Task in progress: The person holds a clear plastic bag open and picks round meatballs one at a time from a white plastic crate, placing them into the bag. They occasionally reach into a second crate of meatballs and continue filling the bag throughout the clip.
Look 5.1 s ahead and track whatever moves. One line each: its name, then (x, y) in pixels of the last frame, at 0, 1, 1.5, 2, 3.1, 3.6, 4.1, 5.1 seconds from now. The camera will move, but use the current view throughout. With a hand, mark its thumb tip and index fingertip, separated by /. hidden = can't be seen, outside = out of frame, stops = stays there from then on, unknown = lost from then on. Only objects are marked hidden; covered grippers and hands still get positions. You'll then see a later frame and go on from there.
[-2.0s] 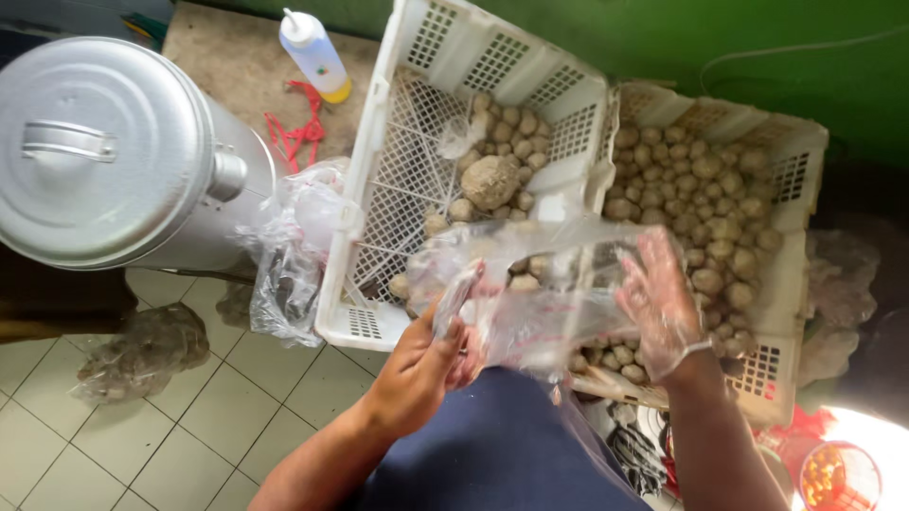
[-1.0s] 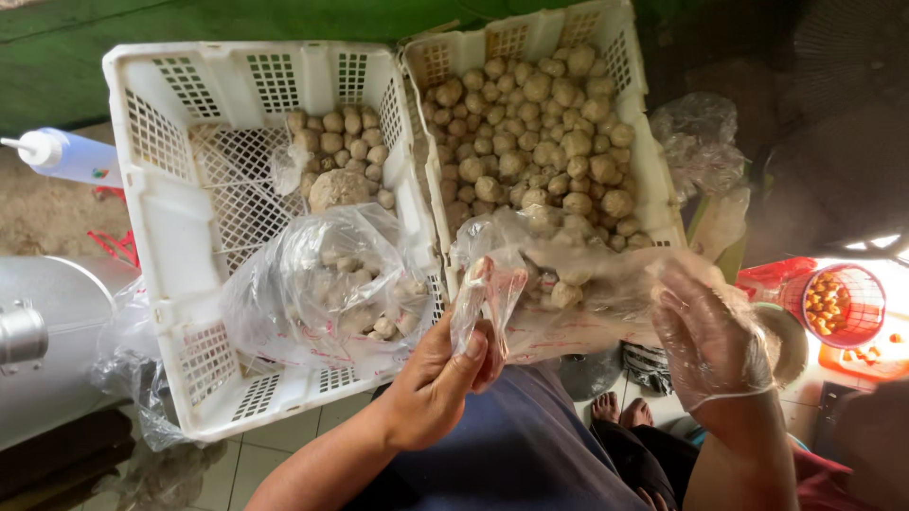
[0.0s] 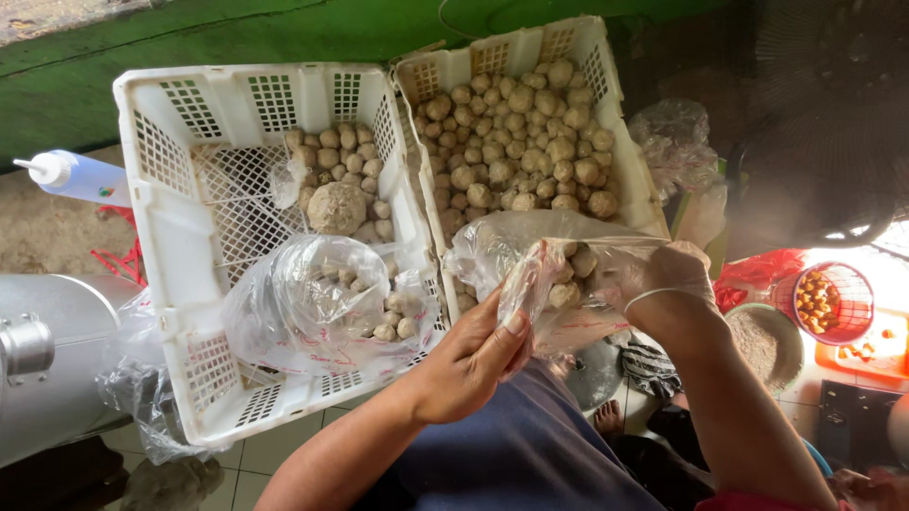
clear plastic bag of meatballs: (554, 277) (551, 253) (536, 259) (509, 250) outside outside outside outside
left hand: (525, 317)/(545, 258) (507, 293)/(522, 253) (489, 304)/(499, 253) (472, 221)/(501, 190) outside unknown
right hand: (600, 296)/(612, 258) (545, 281)/(543, 241) (551, 286)/(552, 250) (559, 257)/(562, 232) (436, 170)/(444, 142) (542, 232)/(555, 206) (544, 262)/(560, 233) (412, 237)/(411, 245)

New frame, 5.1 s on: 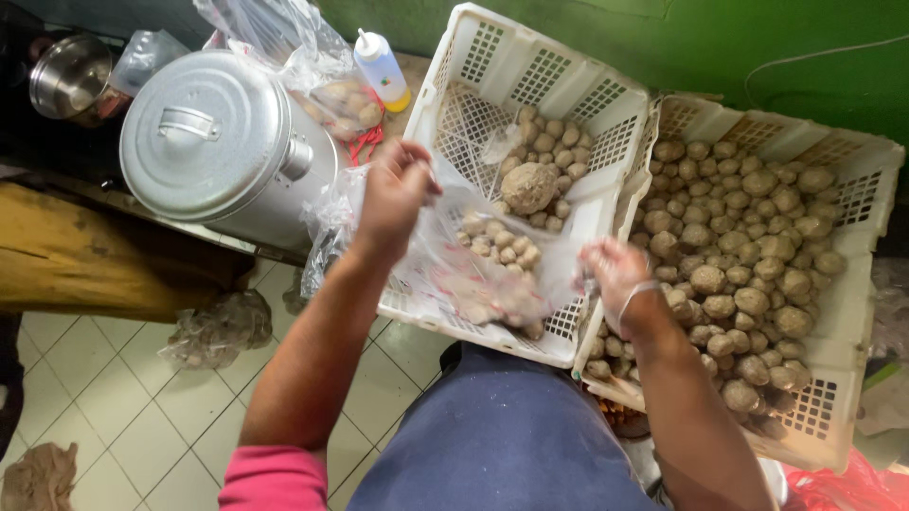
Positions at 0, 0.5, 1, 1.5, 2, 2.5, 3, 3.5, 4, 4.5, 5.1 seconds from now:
clear plastic bag with red print: (483, 263) (435, 152) (515, 256) (518, 279) (497, 150) (468, 176) (488, 277) (453, 188) (694, 197) (727, 251) (729, 213)
left hand: (426, 164)/(430, 156) (305, 112)/(278, 27) (448, 309)/(435, 233) (454, 338)/(451, 261) (421, 9)/(427, 2) (377, 102)/(379, 57) (435, 341)/(435, 274) (394, 261)/(365, 223) (585, 182)/(596, 150) (711, 248)/(731, 206) (767, 227)/(776, 222)
right hand: (582, 247)/(573, 254) (560, 30)/(535, 25) (651, 281)/(658, 238) (621, 327)/(632, 275) outside (689, 103)/(679, 75) (588, 338)/(589, 274) (495, 200)/(497, 200) (830, 181)/(798, 165) (742, 239)/(734, 221) (723, 235)/(714, 216)

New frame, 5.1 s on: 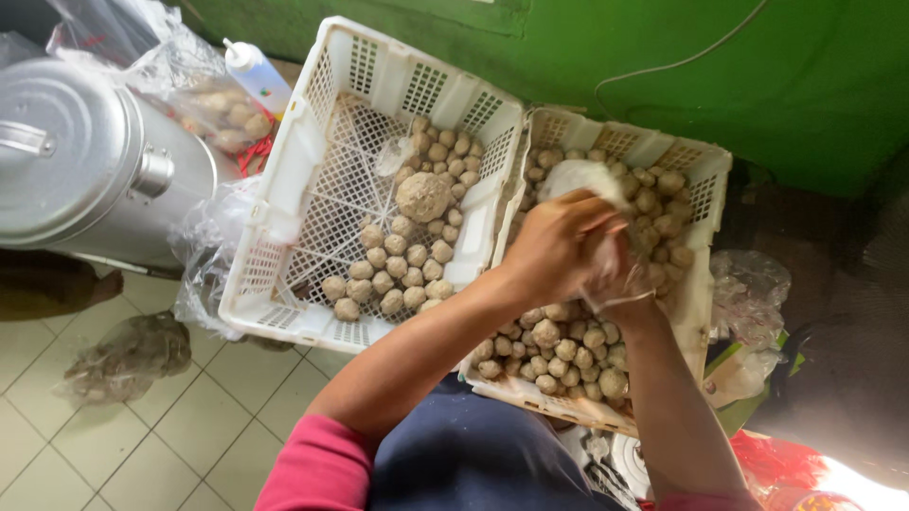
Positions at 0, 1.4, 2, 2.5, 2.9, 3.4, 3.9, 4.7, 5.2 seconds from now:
clear plastic bag with red print: (589, 213) (731, 330) (715, 326) (686, 314) (414, 229) (244, 277) (245, 282) (249, 280) (242, 290)
left hand: (613, 225)/(620, 221) (563, 363)/(582, 271) (602, 273)/(595, 272) (586, 281)/(593, 295) (290, 252)/(325, 256) (246, 377)/(267, 354) (235, 379)/(261, 364) (242, 378)/(266, 366) (230, 385)/(262, 371)
right hand: (595, 232)/(590, 215) (844, 378)/(827, 326) (845, 338)/(836, 298) (751, 329)/(789, 310) (479, 269)/(506, 216) (367, 275)/(353, 272) (420, 328)/(374, 327) (407, 296)/(376, 275) (370, 318)/(336, 308)

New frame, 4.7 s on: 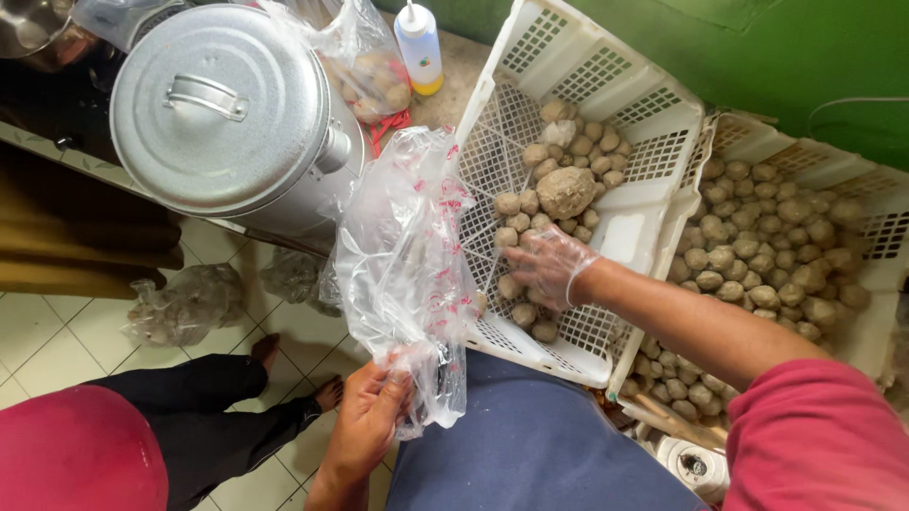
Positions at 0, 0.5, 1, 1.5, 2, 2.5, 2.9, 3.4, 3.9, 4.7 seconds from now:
clear plastic bag with red print: (408, 270) (401, 280) (401, 267) (466, 262) (477, 276) (547, 258) (506, 280) (516, 279) (533, 295) (536, 286)
left hand: (403, 374)/(422, 361) (392, 379)/(417, 366) (432, 381)/(402, 336) (495, 374)/(480, 373) (500, 338)/(509, 305) (484, 312)/(482, 294) (455, 240)/(462, 248) (510, 269)/(512, 262) (505, 278)/(509, 277) (529, 294)/(535, 290)
right hand: (539, 296)/(504, 269) (495, 314)/(462, 299) (507, 160)/(514, 132) (459, 99)/(429, 75) (536, 294)/(518, 253) (633, 264)/(617, 247) (563, 279)/(548, 272) (568, 310)/(594, 273) (684, 348)/(692, 321) (674, 366)/(693, 342)

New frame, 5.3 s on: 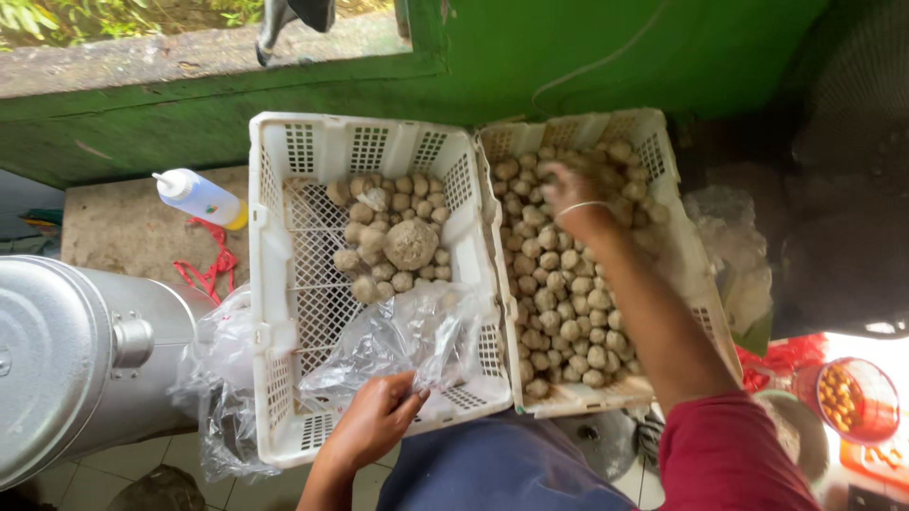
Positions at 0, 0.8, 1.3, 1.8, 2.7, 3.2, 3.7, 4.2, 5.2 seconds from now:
left hand: (428, 392)/(405, 404) (416, 385)/(398, 405) (424, 384)/(420, 389) (425, 385)/(418, 392) (425, 386)/(416, 396) (423, 384)/(415, 393) (426, 386)/(416, 395) (426, 384)/(410, 396) (439, 407)/(430, 407)
right hand: (542, 186)/(539, 167) (609, 171)/(614, 157) (385, 206)/(371, 191) (432, 222)/(388, 190) (566, 182)/(576, 173) (439, 219)/(427, 214) (513, 198)/(521, 170) (388, 206)/(368, 185) (443, 254)/(434, 208)

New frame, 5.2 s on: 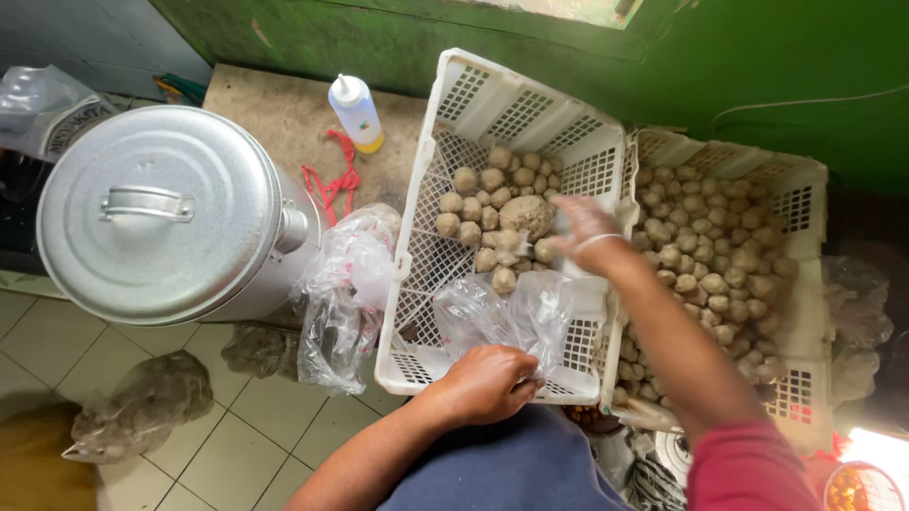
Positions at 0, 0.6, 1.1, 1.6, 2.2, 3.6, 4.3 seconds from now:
large meatball: (525, 217) (517, 214) (463, 164) (481, 183) stops
right hand: (551, 242)/(557, 195) (504, 208)/(510, 194) (477, 182)/(471, 153) (477, 214)/(483, 201) (556, 200)/(549, 200) (508, 218)/(506, 188) (707, 205)/(733, 179)

